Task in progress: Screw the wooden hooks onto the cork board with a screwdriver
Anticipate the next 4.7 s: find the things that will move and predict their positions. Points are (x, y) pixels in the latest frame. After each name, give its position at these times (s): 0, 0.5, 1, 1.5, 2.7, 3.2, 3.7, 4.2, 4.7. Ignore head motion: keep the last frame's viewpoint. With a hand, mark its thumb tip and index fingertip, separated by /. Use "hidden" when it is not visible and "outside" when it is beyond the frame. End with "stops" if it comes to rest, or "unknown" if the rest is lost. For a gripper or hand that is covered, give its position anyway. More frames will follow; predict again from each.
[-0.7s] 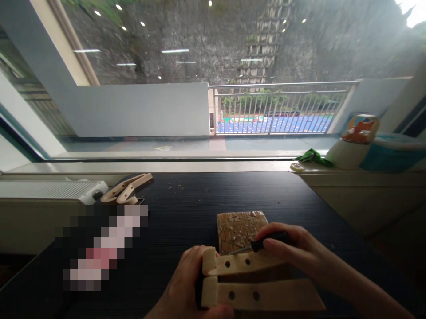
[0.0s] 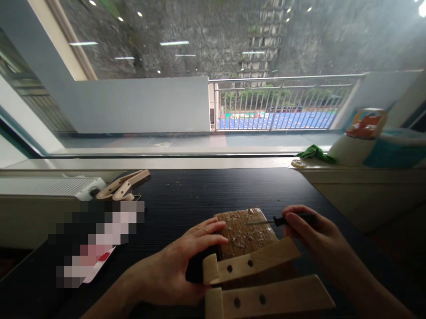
black-handled screwdriver: (281, 221) (267, 221) (276, 244) (251, 251) (244, 283) (232, 281) (232, 292) (234, 290) (237, 273)
cork board with attached hooks: (254, 264) (252, 261) (249, 257) (245, 261) (257, 300) outside outside outside outside
left hand: (209, 295)/(229, 244) (216, 279)/(233, 240) (217, 294)/(229, 255) (218, 295)/(229, 252) outside/(234, 288) outside/(222, 302) outside/(225, 303) outside/(229, 311) outside/(230, 318)
right hand: (286, 214)/(284, 215) (270, 211)/(267, 215) (271, 255)/(269, 261) (256, 261)/(237, 270) (250, 277)/(254, 275) (228, 275)/(232, 255) (238, 298)/(231, 272) (240, 292)/(239, 261) (232, 272)/(236, 250)

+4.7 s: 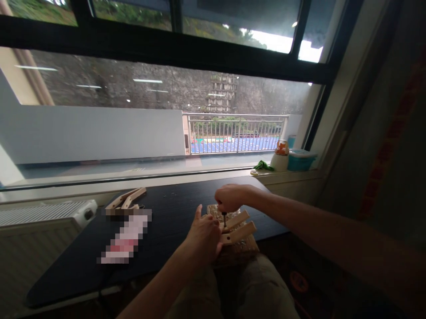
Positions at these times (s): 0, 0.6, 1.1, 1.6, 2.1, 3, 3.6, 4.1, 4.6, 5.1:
black-handled screwdriver: (224, 214) (224, 210) (226, 210) (225, 207) (224, 206) (233, 199) (226, 193) (228, 193) (230, 193) (232, 173)
cork board with attached hooks: (232, 235) (232, 234) (232, 233) (232, 233) (231, 232) (224, 226) (222, 216) (218, 209) (218, 210) (219, 214)
curved wooden hook: (122, 198) (122, 198) (122, 198) (122, 198) (122, 198) (122, 198) (122, 198) (123, 199) (123, 202) (194, 184)
left hand: (225, 243)/(224, 238) (225, 241)/(224, 238) (224, 241)/(223, 237) (224, 241)/(224, 237) (224, 241)/(224, 237) (204, 206)/(207, 219) (205, 224)/(209, 219) (133, 190)/(133, 194) (136, 191)/(133, 192) (195, 178)/(196, 179)
right hand: (222, 209)/(223, 208) (227, 208)/(224, 207) (230, 209)/(224, 208) (221, 205)/(226, 202) (224, 205)/(223, 205) (237, 194)/(235, 196) (228, 187)/(229, 191) (230, 189)/(231, 192) (231, 190)/(232, 192) (229, 165)/(228, 170)

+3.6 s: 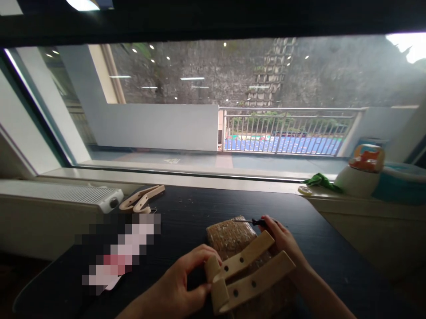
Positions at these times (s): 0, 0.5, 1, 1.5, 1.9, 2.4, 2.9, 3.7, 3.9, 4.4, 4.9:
black-handled screwdriver: (258, 222) (260, 222) (263, 222) (273, 195) (269, 206) (267, 206) (269, 205) (266, 211) stops
cork board with attached hooks: (246, 266) (241, 243) (241, 244) (241, 251) stops
curved wooden hook: (136, 197) (137, 196) (141, 198) (214, 195) (232, 215) (232, 223) (233, 225) (233, 232) stops
left hand: (214, 285)/(222, 277) (142, 192)/(144, 195) (151, 190)/(148, 190) (214, 192)/(216, 192) (227, 206)/(229, 209) (215, 223)/(212, 225) (214, 224)/(213, 226) (213, 232)/(215, 231) (212, 235)/(215, 233) (211, 235)/(214, 235) (211, 235)/(214, 237)
right hand: (263, 216)/(262, 220) (265, 219)/(266, 220) (266, 218)/(267, 220) (268, 182)/(265, 187) (250, 205)/(248, 202) (249, 202)/(247, 209) (252, 202)/(249, 212) (250, 213)/(249, 220) (249, 214)/(249, 220) (248, 214)/(247, 221) (250, 218)/(247, 223)

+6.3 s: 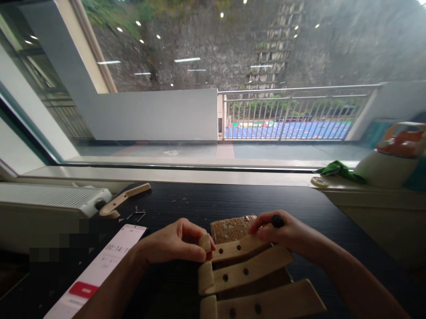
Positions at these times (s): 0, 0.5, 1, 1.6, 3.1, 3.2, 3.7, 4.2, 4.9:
curved wooden hook: (237, 247) (237, 248) (238, 248) (237, 249) (246, 248) (246, 248) (246, 249) (248, 249) (248, 245)
left hand: (208, 260)/(214, 255) (177, 198)/(180, 198) (134, 212)/(129, 213) (140, 204)/(141, 205) (244, 246)/(252, 253) (243, 245)/(251, 254) (247, 245)/(237, 260) (244, 248)/(235, 264) (240, 245)/(249, 258)

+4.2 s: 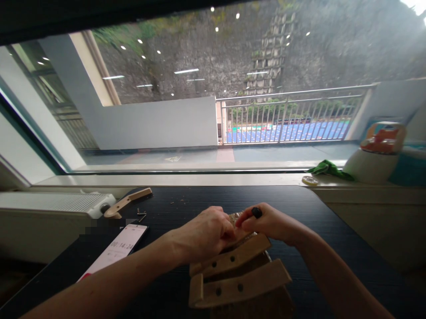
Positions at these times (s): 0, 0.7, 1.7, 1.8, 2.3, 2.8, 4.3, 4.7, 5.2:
black-handled screwdriver: (257, 214) (258, 213) (266, 210) (266, 210) (264, 209) (262, 209) (262, 201) (264, 203) (265, 206)
curved wooden hook: (234, 240) (234, 236) (228, 228) (228, 228) (226, 227) (225, 231) (225, 217) (227, 221) (228, 224)
small metal screw: hidden hidden (222, 218) (221, 218) (217, 222) (215, 225) (215, 217) (215, 223) (216, 226)
left hand: (229, 238)/(220, 251) (227, 236)/(235, 247) (219, 214)/(227, 218) (218, 215)/(226, 219) (217, 219)/(224, 223) (214, 221)/(221, 225) (211, 213)/(218, 217) (211, 219)/(218, 223) (212, 221)/(219, 226)
right hand: (245, 227)/(237, 230) (244, 226)/(236, 228) (246, 213)/(240, 218) (246, 213)/(240, 218) (243, 212)/(238, 217) (241, 215)/(237, 220) (242, 202)/(237, 208) (243, 204)/(239, 211) (243, 209)/(240, 214)

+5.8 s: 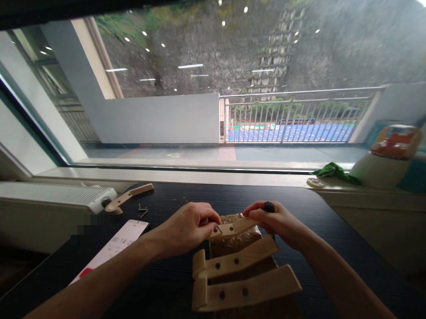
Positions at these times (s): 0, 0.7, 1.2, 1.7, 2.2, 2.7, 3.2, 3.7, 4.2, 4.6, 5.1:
black-handled screwdriver: (270, 209) (265, 214) (263, 211) (262, 211) (263, 212) (263, 211) (263, 210) (263, 211) (268, 204) (250, 216) (252, 214)
curved wooden hook: (232, 228) (231, 234) (235, 233) (237, 234) (238, 233) (239, 232) (239, 232) (240, 231) (241, 231) (238, 235) (237, 235)
left hand: (215, 224)/(222, 230) (216, 235)/(221, 241) (229, 230)/(234, 237) (232, 233)/(233, 243) (233, 232)/(238, 239) (232, 236)/(237, 242) (232, 235)/(236, 244) (232, 236)/(236, 244) (230, 236)/(236, 242) (234, 234)/(228, 241) (234, 233)/(227, 241)
right hand: (249, 214)/(244, 217) (248, 222)/(242, 223) (249, 223)/(242, 224) (249, 223)/(242, 223) (249, 223)/(242, 223) (249, 222)/(242, 223) (249, 223)/(242, 223) (249, 220)/(245, 218) (253, 191)/(258, 202) (235, 216)/(240, 224) (236, 216)/(242, 221)

